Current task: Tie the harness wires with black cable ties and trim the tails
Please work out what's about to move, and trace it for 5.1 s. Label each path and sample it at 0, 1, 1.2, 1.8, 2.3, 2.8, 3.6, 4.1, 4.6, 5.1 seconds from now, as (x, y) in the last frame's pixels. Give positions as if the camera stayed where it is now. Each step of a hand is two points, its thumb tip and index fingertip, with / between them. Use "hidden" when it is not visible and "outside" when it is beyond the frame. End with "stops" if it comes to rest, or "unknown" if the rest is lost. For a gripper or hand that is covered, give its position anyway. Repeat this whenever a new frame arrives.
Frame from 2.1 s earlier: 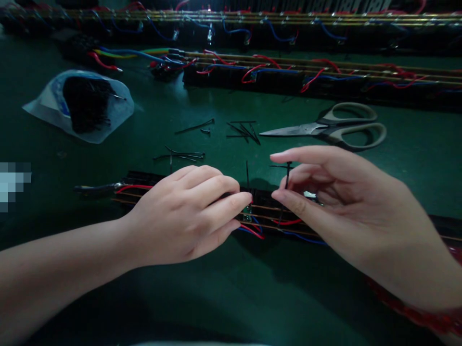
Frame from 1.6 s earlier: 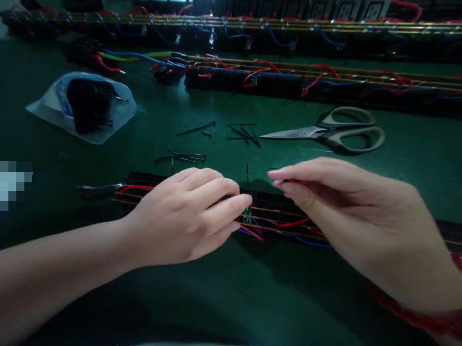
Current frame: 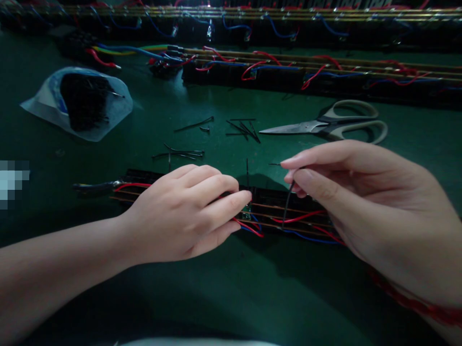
black cable tie: (289, 192) (274, 190) (266, 198) (244, 216) (237, 232) (239, 231) (242, 230) (243, 232) (247, 229) (250, 232)
left hand: (233, 215)/(246, 195) (232, 219)/(244, 194) (233, 218)/(244, 194) (226, 213)/(246, 195) (230, 219)/(242, 196) (233, 222)/(241, 194) (237, 225)/(240, 194) (239, 230)/(241, 193) (241, 227)/(240, 195) (240, 225)/(237, 196)
right hand: (288, 173)/(282, 166) (281, 178)/(277, 175) (276, 186)/(267, 188) (265, 205)/(250, 210) (262, 211)/(249, 216) (262, 211)/(249, 213) (265, 212)/(252, 222) (266, 209)/(250, 216) (267, 215)/(254, 224) (262, 224)/(249, 229)

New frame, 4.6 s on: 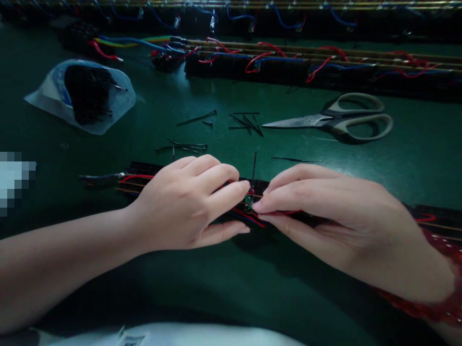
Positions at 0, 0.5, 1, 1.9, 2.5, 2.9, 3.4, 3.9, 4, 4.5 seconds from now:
black cable tie: (249, 219) (252, 223) (252, 222) (253, 216) (252, 218) (253, 220) (257, 208) stops
left hand: (243, 219)/(242, 187) (242, 216)/(240, 189) (241, 214)/(239, 188) (242, 208)/(239, 189) (240, 207)/(238, 190) (240, 208)/(238, 189) (237, 214)/(248, 203) (236, 228)/(258, 228) (235, 227)/(259, 227) (233, 225)/(256, 223)
right hand: (269, 206)/(256, 214) (264, 214)/(252, 219) (261, 216)/(250, 218) (265, 206)/(253, 210) (262, 209)/(251, 218) (261, 213)/(255, 222) (269, 202)/(260, 212) (275, 196)/(268, 208) (273, 196)/(266, 207) (269, 202)/(260, 201)

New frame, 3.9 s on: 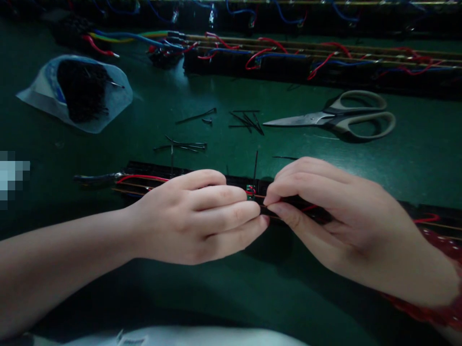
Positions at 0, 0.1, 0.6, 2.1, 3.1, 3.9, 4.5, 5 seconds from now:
black cable tie: (263, 209) (263, 209) (262, 207) (258, 208) (258, 200) (255, 199) (259, 205) (263, 215)
left hand: (237, 229)/(260, 230) (237, 228)/(261, 229) (234, 226)/(258, 225) (241, 231)/(245, 230) (240, 233)/(241, 231) (244, 241)/(231, 227) (239, 245)/(248, 229) (239, 249)/(259, 233)
right hand: (278, 196)/(271, 209) (276, 197)/(269, 208) (271, 203)/(263, 202) (271, 199)/(271, 202) (272, 190)/(274, 193) (271, 193)/(264, 200) (271, 193)/(265, 198) (272, 196)/(264, 202)

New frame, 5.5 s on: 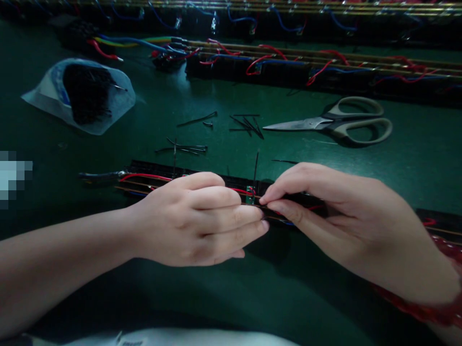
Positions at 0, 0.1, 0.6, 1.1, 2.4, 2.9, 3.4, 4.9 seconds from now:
left hand: (236, 239)/(267, 227) (237, 238)/(266, 225) (240, 237)/(265, 219) (243, 238)/(264, 218) (242, 227)/(262, 224) (237, 220)/(262, 220) (239, 225)/(263, 219) (234, 218)/(262, 214)
right hand: (274, 198)/(265, 202) (271, 201)/(262, 203) (271, 203)/(261, 208) (273, 204)/(263, 212) (271, 205)/(260, 216) (278, 202)/(264, 210) (274, 205)/(266, 209) (272, 204)/(264, 216)

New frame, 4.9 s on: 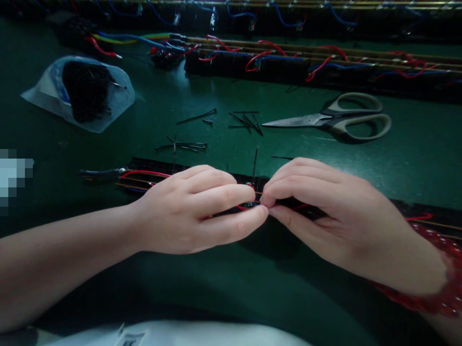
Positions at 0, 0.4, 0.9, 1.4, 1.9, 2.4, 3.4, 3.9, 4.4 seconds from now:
left hand: (233, 214)/(261, 209) (237, 217)/(259, 213) (237, 212)/(257, 210) (242, 210)/(253, 206) (251, 210)/(256, 204) (275, 227)/(280, 218) (274, 236)/(288, 236) (279, 238)/(284, 237) (264, 236)/(277, 232)
right hand: (271, 200)/(263, 211) (271, 199)/(265, 211) (270, 198)/(265, 208) (259, 196)/(258, 201) (255, 202)/(244, 176) unknown

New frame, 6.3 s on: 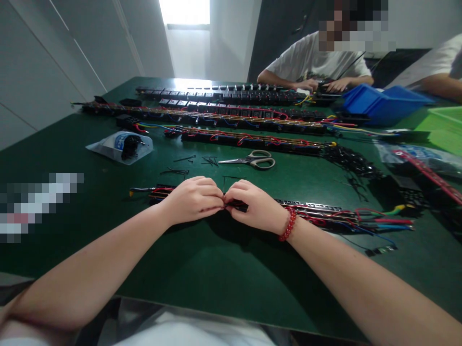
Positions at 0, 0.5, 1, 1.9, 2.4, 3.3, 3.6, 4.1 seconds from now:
left hand: (222, 206)/(222, 207) (225, 210)/(222, 206) (222, 204)/(224, 207) (222, 198)/(222, 202) (223, 209)/(222, 211) (220, 215)/(216, 218) (221, 211)/(217, 210) (223, 212)/(219, 213)

